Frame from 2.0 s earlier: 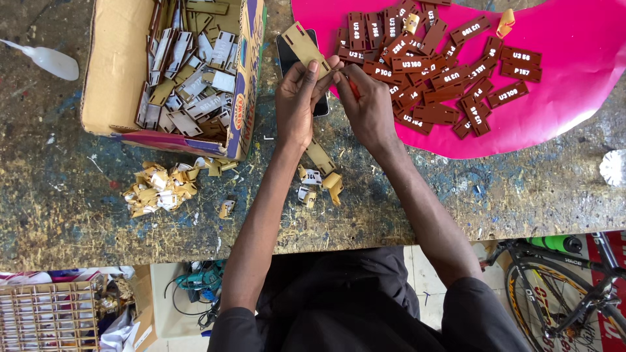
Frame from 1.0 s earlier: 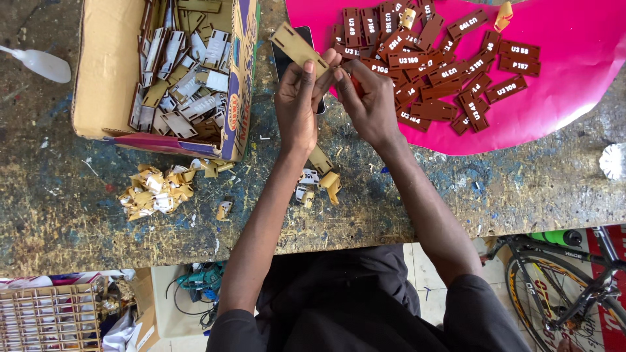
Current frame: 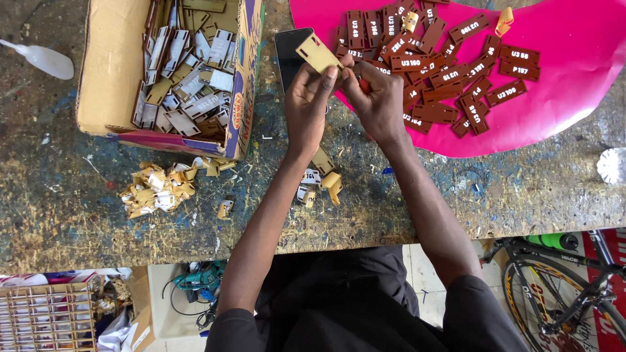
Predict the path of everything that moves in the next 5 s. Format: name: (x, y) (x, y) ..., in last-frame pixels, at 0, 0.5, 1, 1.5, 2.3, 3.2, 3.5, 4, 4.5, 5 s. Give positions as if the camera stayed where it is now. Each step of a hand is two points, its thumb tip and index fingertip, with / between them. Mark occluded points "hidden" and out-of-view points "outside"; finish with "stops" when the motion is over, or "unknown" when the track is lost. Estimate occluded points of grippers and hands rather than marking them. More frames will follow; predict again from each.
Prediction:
brown number tag (U3 182): (319, 56) (314, 63) (317, 65) (322, 67) (330, 67) (300, 78) (314, 92) (325, 78) (380, 45) (380, 45)
brown number tag (U3 11): (323, 161) (323, 161) (323, 161) (323, 161) (323, 161) (323, 161) (323, 161) (323, 161) (319, 167) (308, 153)
orange utility knife: (365, 90) (359, 94) (360, 93) (359, 117) (362, 117) (372, 139) (362, 136) (367, 120) (397, 94) (390, 99)
tan backing paper strip: hidden hidden hidden hidden hidden (346, 127) (330, 185) stops
left hand: (334, 74)/(337, 58) (317, 69)/(307, 64) (321, 72)/(309, 44) (329, 74)/(321, 52) (318, 68)/(329, 40) (284, 59)/(293, 31) (299, 65)/(291, 48) (299, 63)/(291, 56) (304, 150)/(323, 146) (302, 153)/(296, 149)
right hand: (342, 72)/(356, 95) (335, 83)/(334, 86) (338, 83)/(340, 77) (339, 89)/(341, 106) (336, 85)/(332, 87) (353, 147)/(360, 144) (326, 121)/(329, 111) (341, 88)/(343, 93) (396, 50)/(412, 43) (383, 50)/(391, 61)

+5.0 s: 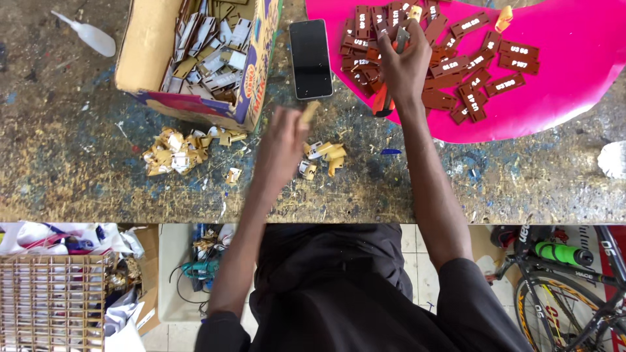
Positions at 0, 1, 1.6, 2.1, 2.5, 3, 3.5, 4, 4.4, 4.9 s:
brown number tag (U3 11): (308, 113) (231, 152) (332, 79) (320, 50) (296, 36) (295, 25) (298, 26) stops
orange utility knife: (389, 78) (386, 81) (366, 101) (344, 82) (353, 98) (348, 71) (348, 67) (349, 67) (348, 69) (351, 83)
tan backing paper strip: (334, 154) (214, 142) stops
small bunch of paper scraps: (313, 159) (210, 157) (206, 162) stops
left hand: (306, 124)/(301, 121) (231, 160)/(229, 152) (333, 86)/(330, 89) (318, 53)/(326, 54) (318, 57)/(311, 31) (308, 50)/(310, 40) (315, 51)/(321, 51) stops
right hand: (383, 32)/(391, 42) (373, 40)/(381, 47) (354, 48)/(340, 60) (319, 84)/(325, 62) (353, 68)/(349, 63) (336, 68)/(329, 67) (332, 61)/(334, 73) stops

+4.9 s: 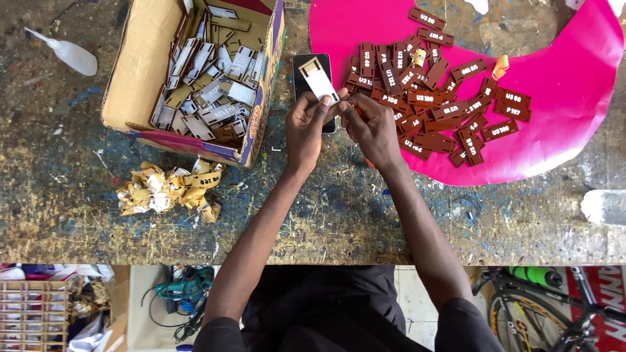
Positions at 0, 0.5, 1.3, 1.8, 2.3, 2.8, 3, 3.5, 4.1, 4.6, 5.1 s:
brown number tag (U3 11): (319, 81) (322, 89) (317, 93) (328, 97) (333, 100) (340, 107) (339, 110) (338, 111) (312, 89) (317, 90) (320, 87)
orange utility knife: (361, 129) (359, 136) (361, 116) (366, 117) (364, 136) (366, 137) (366, 138) (359, 143) (356, 171) (363, 166) (360, 160)
white backing paper strip: hidden hidden hidden hidden hidden (343, 110) (342, 112) (339, 120) (316, 183) (310, 168) hidden
left hand: (330, 97)/(332, 97) (338, 99)/(342, 94) (327, 98)/(322, 82) (323, 97)/(325, 73) (329, 99)/(332, 79) (323, 97)/(352, 91) (321, 103)/(348, 93) (324, 103)/(348, 91) (287, 92)/(310, 69) (279, 85)/(318, 70) (291, 85)/(311, 60)
right hand: (344, 103)/(342, 121) (349, 100)/(343, 116) (346, 107)/(342, 113) (343, 110)/(345, 111) (350, 116)/(349, 120) (353, 110)/(355, 117) (352, 115)/(353, 121) (343, 127)/(347, 133) (332, 185)/(336, 185) (328, 171)/(321, 163) (333, 151)/(334, 151)

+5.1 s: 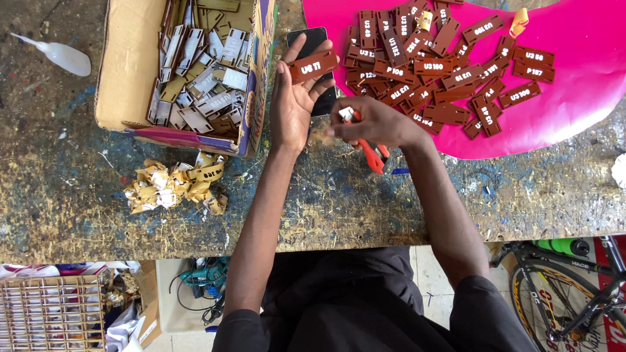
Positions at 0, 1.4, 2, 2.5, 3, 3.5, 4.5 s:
brown number tag (U3 11): (313, 66) (339, 67) stops
orange utility knife: (363, 143) (353, 122) stops
left hand: (281, 68)/(301, 37) (326, 84)/(327, 57) (328, 87)/(331, 61) stops
right hand: (333, 135)/(335, 135) (341, 79)/(343, 102) (342, 80)/(341, 102) (342, 81)/(343, 100) (342, 79)/(343, 94) stops

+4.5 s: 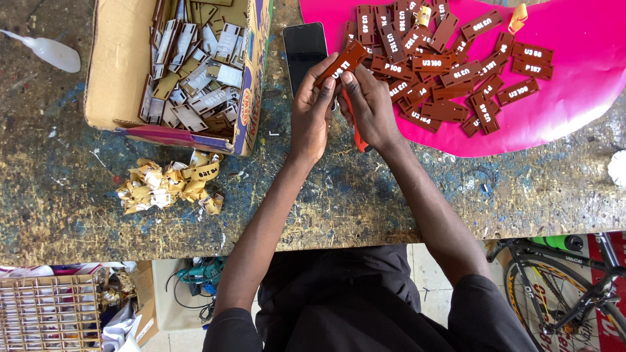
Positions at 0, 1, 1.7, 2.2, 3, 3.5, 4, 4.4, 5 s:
brown number tag (U3 11): (341, 66) (342, 67) (342, 68) (325, 60) (322, 58) (319, 83) (317, 60) (327, 74) (311, 77)
orange utility knife: (353, 117) (356, 120) (357, 121) (357, 125) (363, 130) (368, 132) (358, 119) (374, 110) (366, 111)
left hand: (331, 82)/(334, 58) (332, 84)/(338, 62) (332, 82)/(339, 61) (315, 79)/(315, 52) (305, 71)/(311, 52) (310, 87)/(315, 78) (322, 78)/(330, 58) (330, 82)/(326, 66) (318, 78)/(296, 57)
right hand: (344, 75)/(339, 91) (344, 73)/(346, 97) (343, 75)/(346, 96) (326, 102)/(329, 102) (326, 125)/(327, 123) (346, 83)/(345, 103) (335, 87)/(338, 96) (352, 73)/(355, 82) (366, 69)/(355, 75)

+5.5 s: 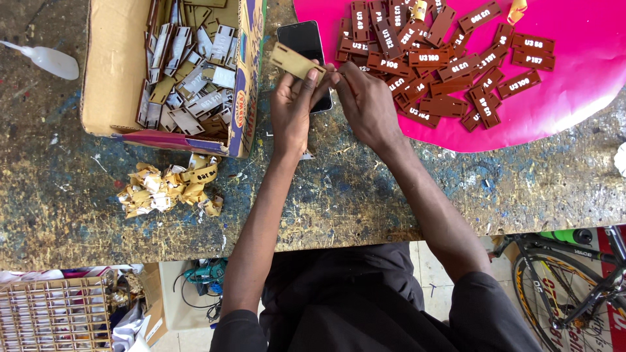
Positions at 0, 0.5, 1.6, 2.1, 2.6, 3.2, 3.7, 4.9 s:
brown number tag (U3 11): (297, 64) (299, 65) (305, 69) (301, 70) (314, 74) (298, 69) (314, 74) (318, 86)
orange utility knife: hidden hidden hidden hidden (347, 92) (354, 110) (349, 94) (362, 122)
left hand: (315, 73)/(318, 64) (317, 77)/(323, 70) (328, 82)/(326, 68) (307, 76)/(302, 65) (321, 79)/(313, 63) (301, 73)/(292, 54) (314, 77)/(311, 54) (311, 79)/(332, 75)
right hand: (334, 78)/(338, 89) (333, 77)/(342, 92) (335, 79)/(342, 89) (332, 85)/(341, 93) (334, 90)/(339, 84) (328, 113)/(328, 120) (330, 92)/(334, 85) (339, 109)/(346, 116)

